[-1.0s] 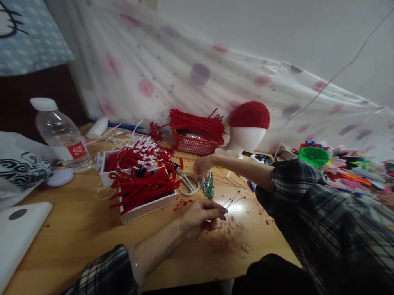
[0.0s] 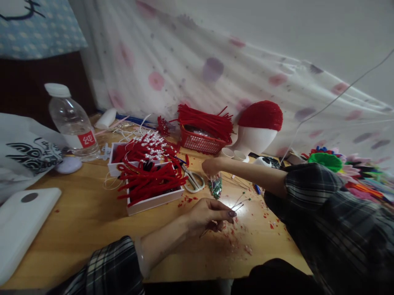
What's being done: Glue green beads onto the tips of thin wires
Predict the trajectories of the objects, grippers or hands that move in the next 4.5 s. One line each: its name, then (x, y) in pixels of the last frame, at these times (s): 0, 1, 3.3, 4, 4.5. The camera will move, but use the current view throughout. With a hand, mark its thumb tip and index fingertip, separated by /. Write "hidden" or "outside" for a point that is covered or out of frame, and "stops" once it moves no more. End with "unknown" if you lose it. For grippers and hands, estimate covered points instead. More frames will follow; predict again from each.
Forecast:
pair of thin wires: (235, 209) (233, 208) (236, 213) (230, 208) (242, 205)
left hand: (238, 215)/(235, 216) (236, 211)/(228, 215) (239, 218)/(233, 221) (237, 214)/(226, 217) (246, 207)/(237, 210)
right hand: (204, 181)/(203, 179) (238, 156)/(236, 161) (188, 174)/(187, 171) (254, 184)/(260, 183) (268, 197)/(268, 205)

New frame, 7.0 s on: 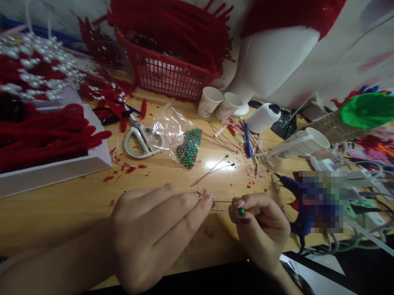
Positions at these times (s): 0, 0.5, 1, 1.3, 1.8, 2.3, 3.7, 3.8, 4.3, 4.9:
pair of thin wires: (217, 206) (217, 206) (216, 204) (207, 182) (213, 191) (213, 193) (222, 218) (223, 220) stops
green bead: (241, 212) (238, 212) (234, 210) (225, 184) (230, 193) (230, 197) (242, 227) (244, 229) (241, 230) (240, 229)
green bead: hidden hidden hidden (252, 188) (246, 190) (241, 191) (248, 212) (246, 213) (242, 218) (240, 218)
left hand: (192, 228)/(209, 207) (193, 227)/(209, 207) (191, 223)/(209, 206) (196, 185)/(205, 183) (204, 193)/(212, 194) (203, 194)/(210, 197) (209, 216)/(221, 221) (210, 217)/(221, 221) (209, 220)/(218, 224) (209, 217)/(218, 222)
right hand: (236, 211)/(239, 207) (232, 211)/(236, 207) (233, 207)/(234, 201) (255, 183)/(249, 169) (254, 177)/(244, 190) (240, 191)/(235, 184) (238, 213)/(249, 211) (237, 214)/(248, 212) (237, 219)/(242, 215) (235, 218)/(237, 213)

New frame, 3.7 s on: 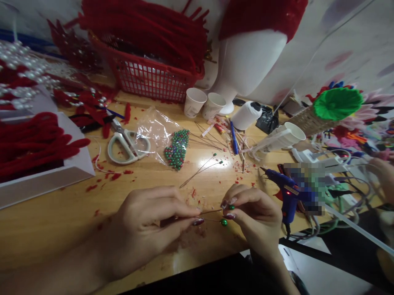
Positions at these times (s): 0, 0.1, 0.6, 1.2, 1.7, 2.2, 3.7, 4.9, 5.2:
pair of thin wires: (206, 216) (207, 217) (207, 219) (206, 219) (206, 219) (205, 219) (187, 195) (190, 196) (192, 200)
green bead: (224, 222) (226, 224) (225, 225) (224, 224) (223, 223) (221, 223) (200, 188) (204, 189) (207, 194)
green bead: (231, 206) (229, 208) (226, 213) (223, 213) (220, 214) hidden (193, 184) (196, 184) (198, 189)
left hand: (194, 215)/(205, 218) (195, 216)/(205, 219) (195, 218)/(203, 221) (195, 216)/(204, 220) (193, 218)/(202, 222) (194, 215)/(204, 221) (198, 212)/(183, 208) (194, 206)/(184, 205) (196, 212)/(186, 211)
right hand: (223, 209)/(232, 206) (222, 210)/(230, 207) (221, 215)/(224, 210) (220, 214)/(220, 209) (219, 213)/(218, 211) (221, 214)/(214, 213) (354, 227)/(345, 214) unknown

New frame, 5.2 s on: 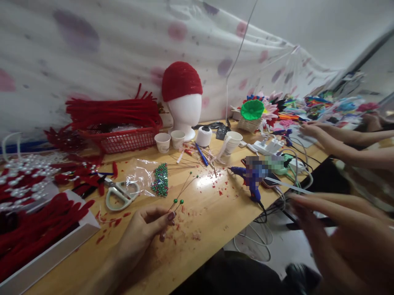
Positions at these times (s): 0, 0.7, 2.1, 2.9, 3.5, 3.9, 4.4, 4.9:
left hand: (175, 214)/(173, 220) (180, 219)/(178, 224) (183, 215)/(179, 221) (176, 210)/(174, 214) stops
right hand: (298, 217)/(289, 203) (240, 224)/(234, 206) (246, 218)/(249, 225) (189, 203)/(191, 208) (187, 204)/(188, 205) (186, 205)/(186, 206) stops

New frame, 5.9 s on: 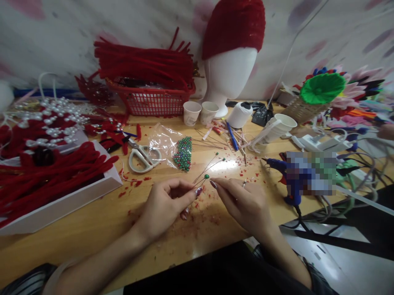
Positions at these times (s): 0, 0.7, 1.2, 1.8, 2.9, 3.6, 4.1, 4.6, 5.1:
green bead: (206, 176) (200, 172) (199, 174) (197, 173) (199, 174) (198, 174) (201, 176) (206, 176) (206, 180)
left hand: (201, 191)/(197, 194) (199, 188)/(194, 191) (204, 189)/(194, 191) (202, 188)/(192, 189) (202, 190)/(192, 190) (199, 190)/(190, 190) (204, 191)/(193, 194) (208, 193)/(197, 197) (205, 193)/(197, 196)
right hand: (217, 187)/(212, 183) (230, 195)/(222, 193) unknown

